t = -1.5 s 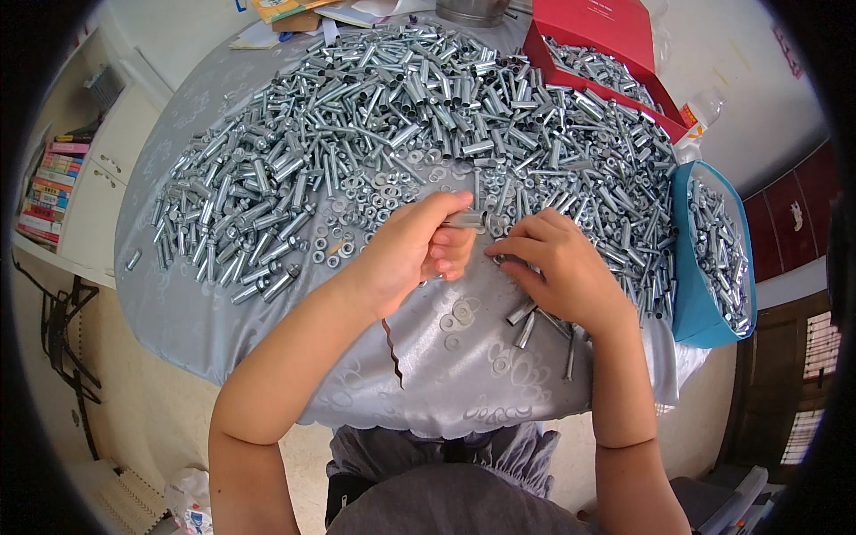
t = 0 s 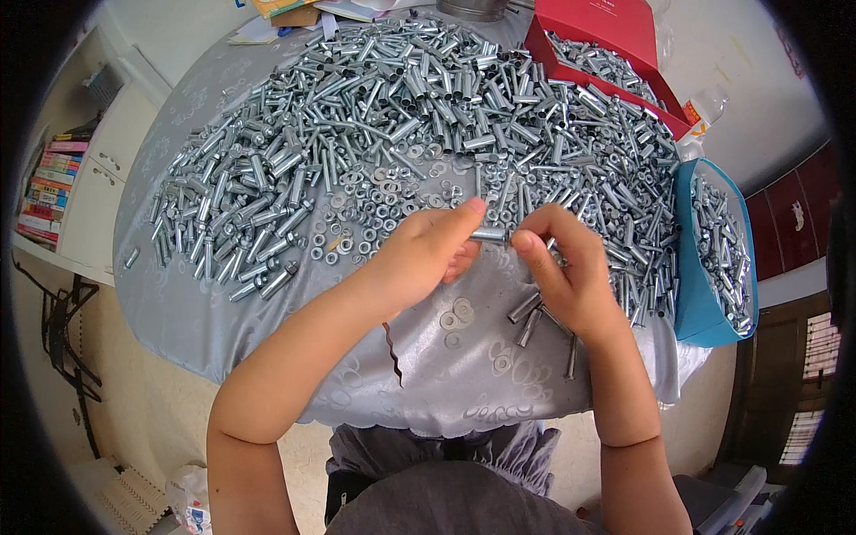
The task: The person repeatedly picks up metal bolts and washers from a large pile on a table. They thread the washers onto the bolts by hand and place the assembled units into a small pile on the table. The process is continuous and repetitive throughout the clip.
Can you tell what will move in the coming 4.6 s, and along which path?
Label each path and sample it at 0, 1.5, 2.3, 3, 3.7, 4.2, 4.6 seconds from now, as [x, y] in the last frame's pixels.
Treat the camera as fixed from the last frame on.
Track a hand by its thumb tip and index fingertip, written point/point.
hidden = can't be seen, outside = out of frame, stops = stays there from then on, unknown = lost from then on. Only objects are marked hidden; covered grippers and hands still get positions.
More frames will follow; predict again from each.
sleeved anchor bolt: [487, 234] [493, 234] [492, 217] hidden hidden hidden hidden
metal sleeve tube: [403, 131] [403, 131] [403, 131] [403, 131] [403, 131] [414, 142] [423, 149]
left hand: [479, 201]/[456, 250] [478, 205]/[455, 256] [459, 190]/[448, 228] [200, 137]/[221, 145] [399, 156]/[391, 124] [405, 154]/[396, 132] [413, 156]/[405, 147]
right hand: [517, 240]/[522, 241] [506, 253]/[544, 285] [529, 231]/[519, 269] [557, 198]/[545, 235] [560, 194]/[545, 226] [553, 189]/[538, 221] [552, 185]/[538, 217]

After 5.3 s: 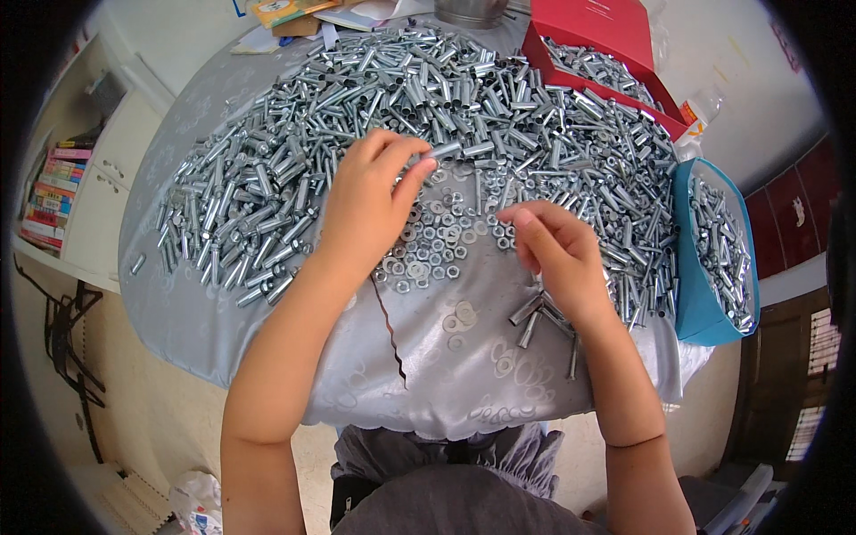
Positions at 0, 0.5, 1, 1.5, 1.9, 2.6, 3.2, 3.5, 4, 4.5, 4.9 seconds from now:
metal sleeve tube: [443, 150] [521, 208] [517, 223] [516, 227] [511, 233] [504, 249] [469, 233] [470, 230] [442, 215] [416, 201] [444, 226]
threaded steel bolt: hidden hidden [459, 201] [443, 223] [442, 214] [470, 239] hidden hidden hidden hidden hidden
left hand: [428, 169]/[421, 150] [488, 218]/[493, 199] [449, 175]/[451, 158] [489, 231]/[485, 224] [486, 218]/[477, 217] [503, 235]/[503, 220] [498, 233]/[498, 230] [497, 237]/[501, 234] [437, 173]/[443, 189] [451, 191]/[457, 201] [477, 229]/[478, 238]
right hand: [519, 215]/[502, 222] [523, 217]/[512, 192] [503, 240]/[503, 217] [507, 243]/[500, 210] [503, 250]/[498, 217] [497, 263]/[496, 232] [510, 244]/[506, 220] [517, 243]/[518, 225] [503, 242]/[495, 224] [498, 242]/[495, 228] [496, 245]/[500, 231]

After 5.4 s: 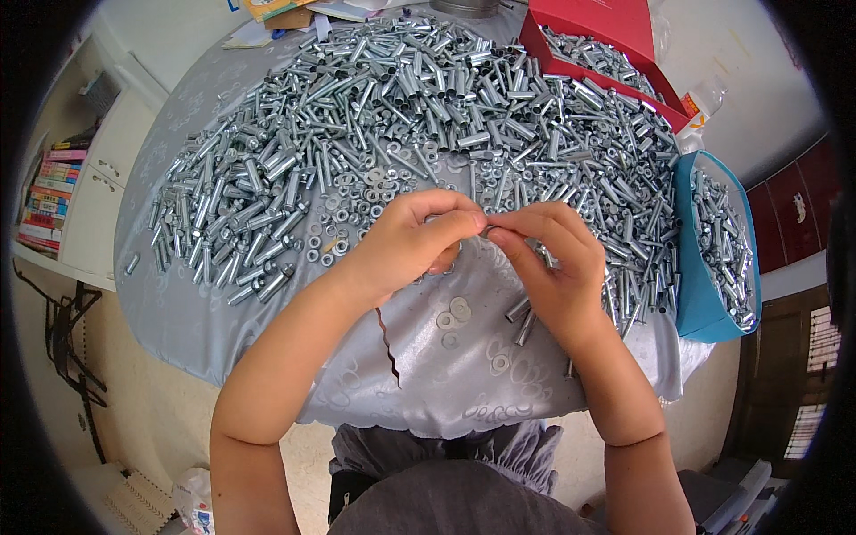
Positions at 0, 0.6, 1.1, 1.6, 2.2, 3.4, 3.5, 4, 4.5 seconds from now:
metal sleeve tube: [436, 219] [440, 223] hidden hidden hidden [462, 230] [458, 229] [310, 114] [330, 111]
left hand: [476, 220]/[482, 233] [483, 228]/[481, 244] [485, 212]/[487, 236] [481, 205]/[486, 228] [483, 207]/[485, 225] [511, 228]/[508, 225] [505, 224]/[506, 225] [300, 91]/[324, 102] [317, 91]/[345, 104]
right hand: [498, 240]/[503, 223] [505, 239]/[502, 226] [509, 235]/[501, 217] [511, 238]/[500, 211] [509, 236]/[502, 212] [500, 251]/[509, 224] [501, 251]/[511, 223] [461, 183]/[449, 169] [412, 187]/[397, 176]

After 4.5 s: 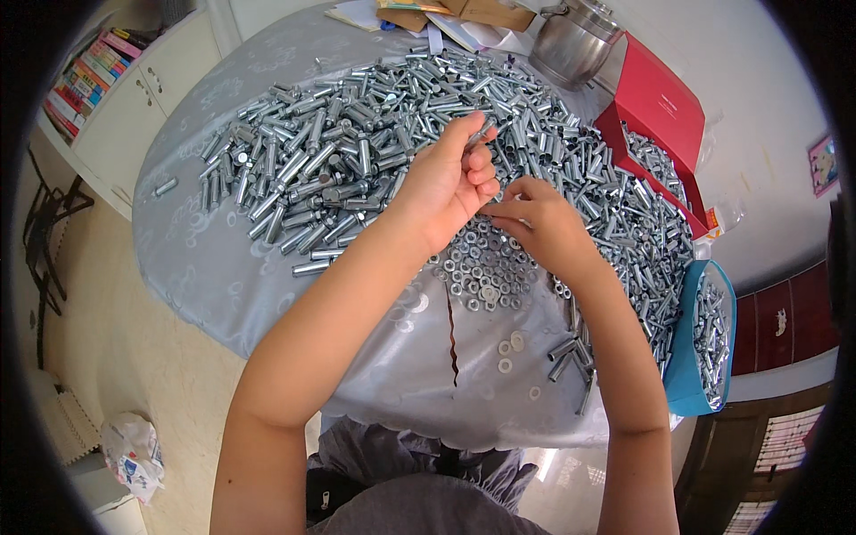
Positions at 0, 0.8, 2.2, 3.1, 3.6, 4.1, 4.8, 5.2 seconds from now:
metal sleeve tube: [476, 136] hidden [544, 273] hidden hidden hidden hidden hidden
small hex nut: hidden hidden hidden [555, 288] [569, 276] [559, 285] [559, 294] [558, 292]
left hand: [476, 114]/[489, 136] [572, 242]/[561, 264] [584, 283]/[573, 292] [552, 242]/[545, 260] [558, 256]/[550, 274] [556, 267]/[546, 291] [554, 270]/[524, 287] [555, 271]/[526, 290]
right hand: [501, 225]/[492, 212] [583, 278]/[577, 276] [565, 296]/[574, 277] [558, 298]/[567, 288] [568, 289]/[575, 272] [560, 297]/[566, 274] [558, 301]/[556, 292] [562, 296]/[549, 314]

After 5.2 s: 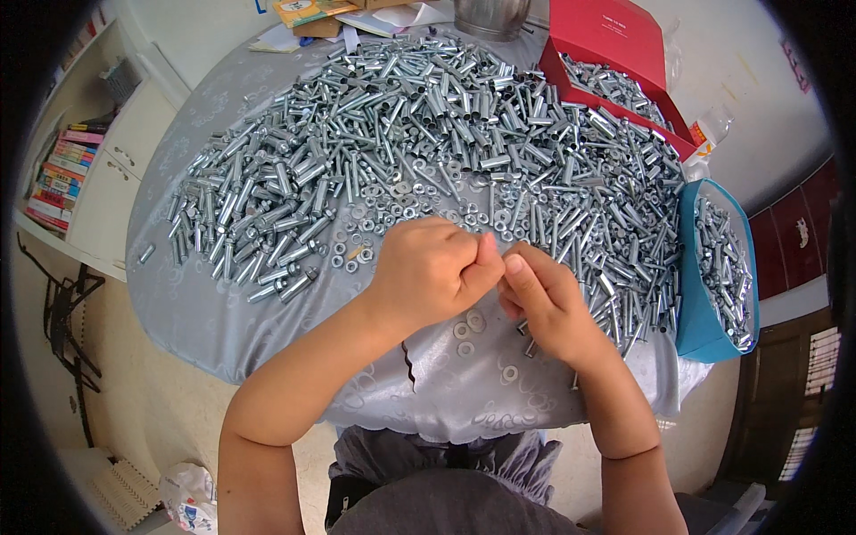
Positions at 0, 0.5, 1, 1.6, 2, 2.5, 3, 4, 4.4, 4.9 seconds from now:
small hex nut: [503, 259] [501, 258] [503, 266] [510, 284] hidden hidden hidden [506, 281] [506, 279] hidden
left hand: [486, 238]/[459, 266] [485, 237]/[457, 265] [488, 237]/[458, 268] [497, 249]/[466, 278] [499, 250]/[469, 278] [500, 250]/[467, 279] [502, 251]/[471, 280] [500, 250]/[469, 279] [500, 247]/[473, 280] [499, 250]/[468, 273]
right hand: [505, 264]/[501, 285] [499, 269]/[493, 275] [502, 276]/[502, 268] [497, 288]/[514, 319] [502, 300]/[503, 282] [504, 287]/[511, 288] [498, 303]/[508, 280] [500, 290]/[509, 281] [497, 292]/[509, 278] [497, 283]/[499, 314]

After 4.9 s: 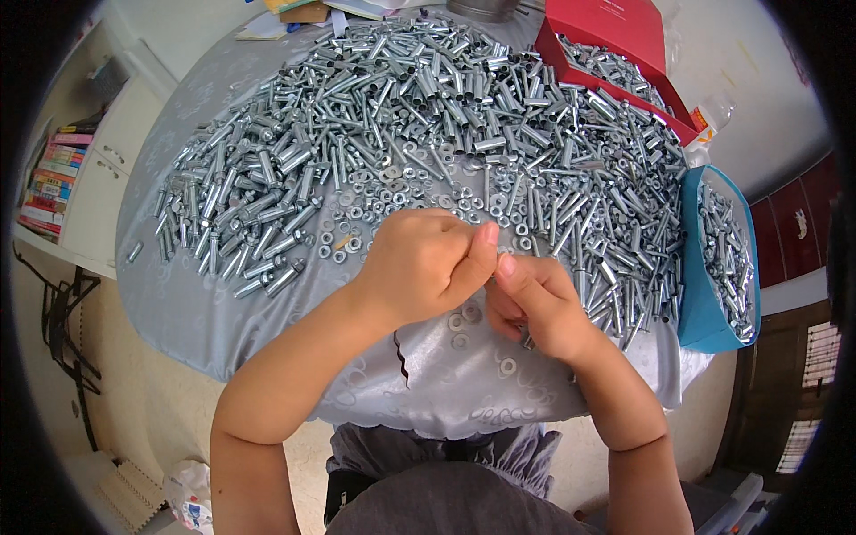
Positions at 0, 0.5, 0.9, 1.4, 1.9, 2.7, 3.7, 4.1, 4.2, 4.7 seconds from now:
threaded steel bolt: hidden hidden hidden hidden hidden hidden [473, 196] [491, 231] [488, 229] [484, 224]
left hand: [494, 237]/[461, 263] [492, 237]/[463, 263] [496, 249]/[459, 261] [260, 113]/[282, 125] [233, 108]/[261, 114] [433, 189]/[445, 177] [476, 203]/[477, 189] [499, 238]/[507, 222] [496, 236]/[504, 220] [500, 239]/[494, 220]
right hand: [493, 273]/[495, 305] [494, 268]/[502, 282] [505, 243]/[503, 303] [539, 211]/[537, 251] [536, 212]/[538, 244] [582, 182]/[581, 210] [569, 292]/[585, 290] [559, 236]/[559, 222] [562, 234]/[559, 213] [561, 235]/[556, 213]

